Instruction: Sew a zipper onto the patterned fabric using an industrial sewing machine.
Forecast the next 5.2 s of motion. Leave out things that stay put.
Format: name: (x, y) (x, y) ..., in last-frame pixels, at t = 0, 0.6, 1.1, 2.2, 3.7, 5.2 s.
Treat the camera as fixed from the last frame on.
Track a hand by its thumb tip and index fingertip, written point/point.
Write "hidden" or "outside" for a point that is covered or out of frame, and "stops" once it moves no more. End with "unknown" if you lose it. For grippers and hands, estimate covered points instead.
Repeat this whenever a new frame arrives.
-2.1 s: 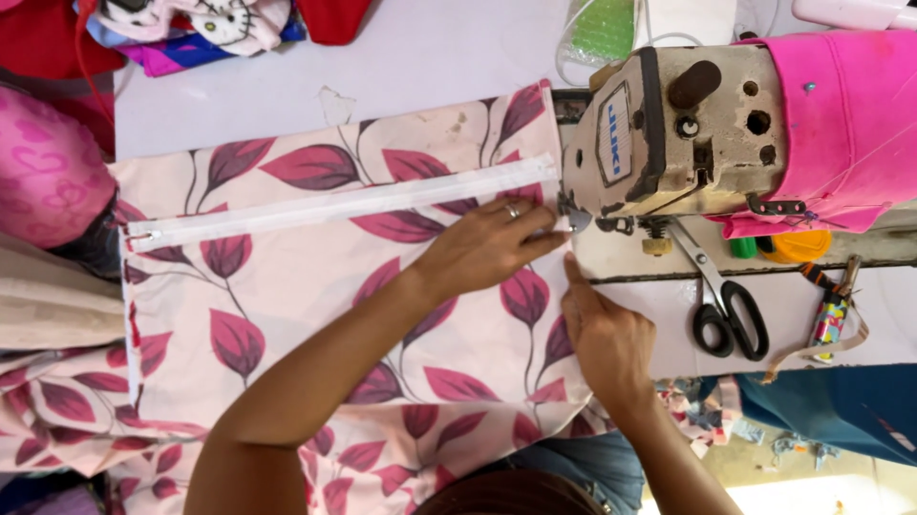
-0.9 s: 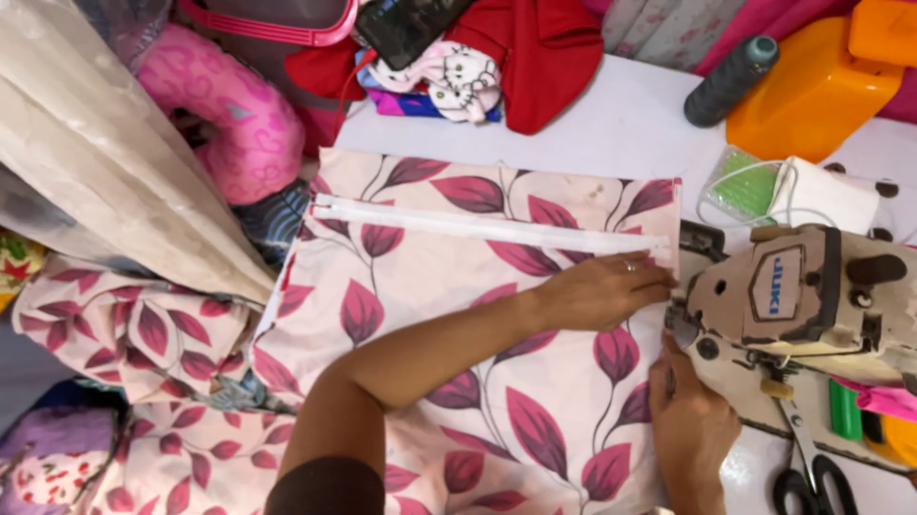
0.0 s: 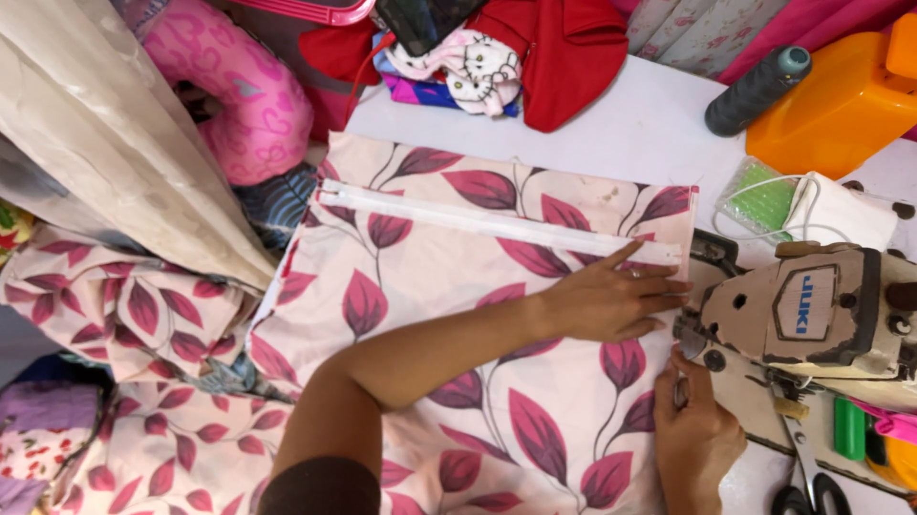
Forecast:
pink leaf-patterned fabric with white zipper: (480, 319) (482, 322) (488, 314) (490, 315) (480, 339) (520, 353)
left hand: (658, 328)/(686, 302) (646, 322)/(688, 311) (659, 323)/(694, 298) (646, 321)/(672, 294) (385, 283)/(370, 229) outside
right hand: (674, 365)/(678, 358) (679, 369)/(683, 359) (684, 362)/(686, 351) (685, 360)/(689, 346) outside (706, 499)/(697, 485)

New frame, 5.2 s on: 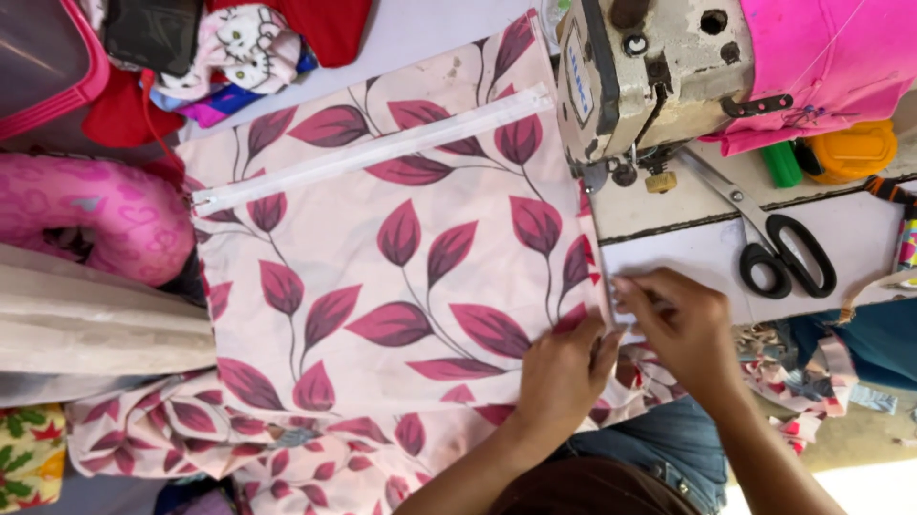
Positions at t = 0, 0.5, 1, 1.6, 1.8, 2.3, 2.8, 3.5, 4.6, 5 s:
pink leaf-patterned fabric with white zipper: (401, 269) (401, 259) (409, 244) (408, 241) (410, 241) (408, 243) (410, 241) (424, 243) (416, 248) (412, 249)
left hand: (620, 336)/(606, 332) (598, 342)/(596, 336) (584, 190)/(588, 190) (583, 217)/(595, 221) (582, 222)/(597, 222) (583, 227)/(600, 225) (603, 209)/(613, 210) (616, 214)/(618, 217) (593, 209)/(603, 210) (592, 238)/(600, 235)
right hand: (625, 293)/(617, 285) (599, 265)/(613, 274) (601, 257)/(617, 258) (606, 255)/(610, 244) (601, 259)/(612, 238) (615, 259)/(615, 236) (617, 261)/(618, 243) (622, 253)/(628, 256) (624, 272)/(615, 240) (623, 273)/(614, 258)

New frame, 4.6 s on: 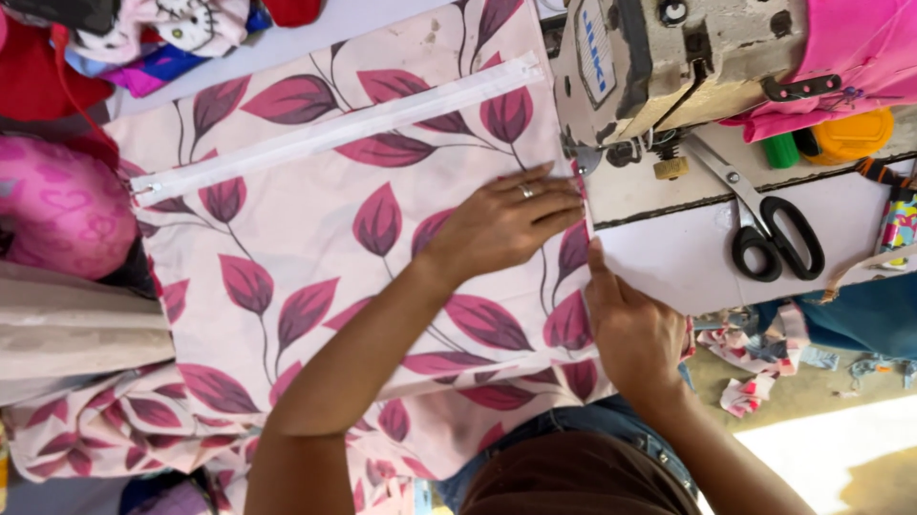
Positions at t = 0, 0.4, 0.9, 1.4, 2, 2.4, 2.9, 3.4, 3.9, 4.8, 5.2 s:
left hand: (570, 217)/(581, 217) (569, 246)/(577, 242) (554, 217)/(569, 209) (562, 214)/(578, 204) (562, 213)/(578, 204) (556, 212)/(581, 197) (550, 209)/(580, 194) (552, 188)/(577, 177) (554, 196)/(565, 194) (552, 215)/(566, 213) (558, 222)/(568, 222)
right hand: (601, 278)/(592, 245) (599, 278)/(590, 263) (599, 280)/(589, 252) (600, 283)/(589, 250) (599, 283)/(582, 241) (597, 285)/(582, 240) (598, 282)/(583, 235) (598, 266)/(582, 218) (594, 252)/(579, 213) (589, 249)/(609, 230) (590, 247)/(609, 252)

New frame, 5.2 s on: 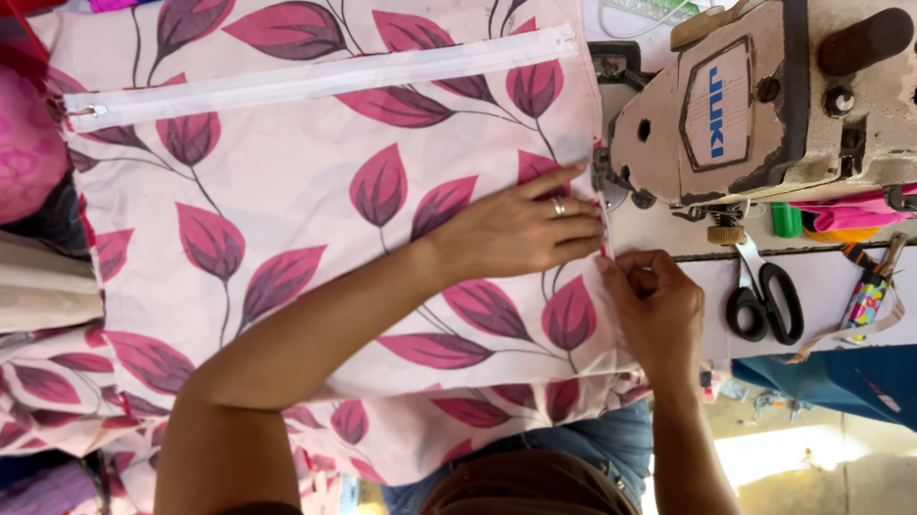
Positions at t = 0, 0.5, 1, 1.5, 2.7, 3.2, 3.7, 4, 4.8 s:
pink leaf-patterned fabric with white zipper: (377, 232) (380, 227) (382, 228) (387, 233) (384, 265) (370, 266) (378, 240) (366, 250) (371, 254)
left hand: (590, 237)/(598, 238) (593, 244)/(602, 242) (592, 221)/(602, 221) (596, 215)/(608, 216) (538, 248)/(565, 231) (283, 317)/(222, 259) (524, 317)/(557, 297) (595, 282)/(636, 283) (608, 303)/(600, 308)
right hand: (603, 264)/(618, 271) (612, 264)/(615, 252) (611, 276)/(602, 251) (614, 278)/(608, 244) (605, 280)/(616, 249) (612, 302)/(624, 307) (617, 346)/(620, 332) (608, 354)/(614, 332) (618, 385)/(616, 354)

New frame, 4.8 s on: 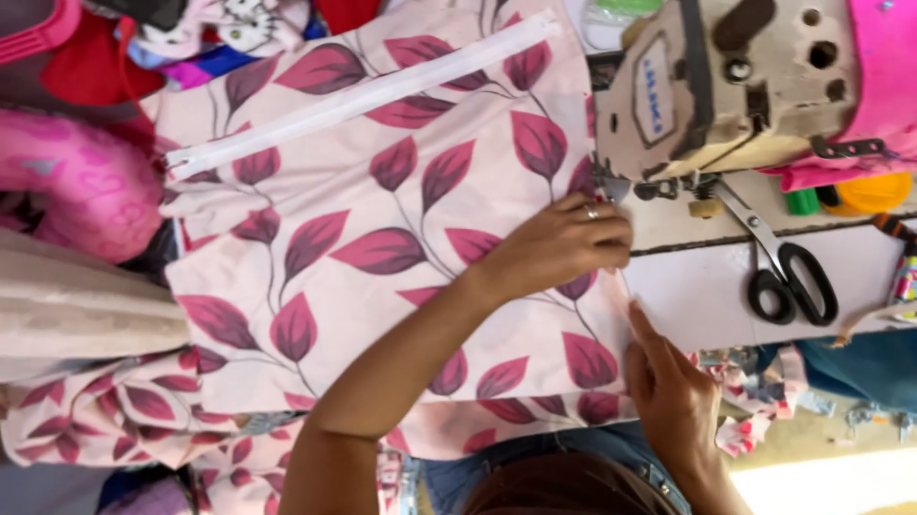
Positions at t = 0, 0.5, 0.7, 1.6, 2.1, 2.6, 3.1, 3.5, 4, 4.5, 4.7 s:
pink leaf-patterned fabric with white zipper: (401, 233) (391, 239) (400, 237) (400, 244) (398, 241) (384, 242) (394, 234) stops
left hand: (619, 261)/(612, 266) (616, 258)/(618, 263) (617, 262)/(625, 254) (591, 247)/(602, 250) (596, 251)/(607, 252) (591, 232)/(609, 232) (574, 216)/(591, 231) (571, 215)/(588, 230) (572, 219)/(577, 232) (580, 236)/(580, 238) (580, 239)/(583, 242)
right hand: (640, 344)/(634, 312) (614, 291)/(612, 291) (612, 293)/(621, 304) (617, 300)/(625, 272) (621, 299)/(621, 270) (610, 296)/(606, 269) (618, 266)/(605, 271) (597, 259)/(598, 262) (597, 261)/(607, 270) (602, 266)/(616, 262) (602, 267)/(617, 266)

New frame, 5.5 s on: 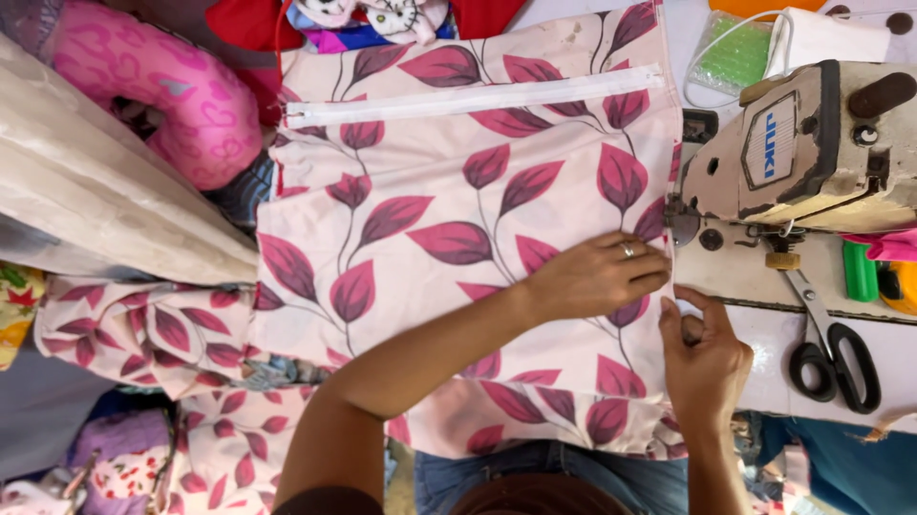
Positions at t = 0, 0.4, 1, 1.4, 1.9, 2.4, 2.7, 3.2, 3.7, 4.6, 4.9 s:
left hand: (644, 274)/(662, 277) (666, 292)/(668, 289) (637, 254)/(660, 248) (637, 254)/(659, 250) (639, 269)/(659, 267) (645, 280)/(657, 280) (640, 273)/(657, 275) (644, 258)/(658, 253) (639, 263)/(662, 251) (665, 282)/(687, 268) (668, 278)/(690, 265)
right hand: (667, 305)/(679, 293) (677, 309)/(681, 302) (663, 309)/(674, 289) (660, 309)/(673, 290) (658, 305)/(670, 280) (661, 314)/(659, 292) (658, 319)/(652, 307) (659, 323)/(653, 300) (662, 320)/(657, 291) (675, 328)/(673, 293) (678, 324)/(678, 287)

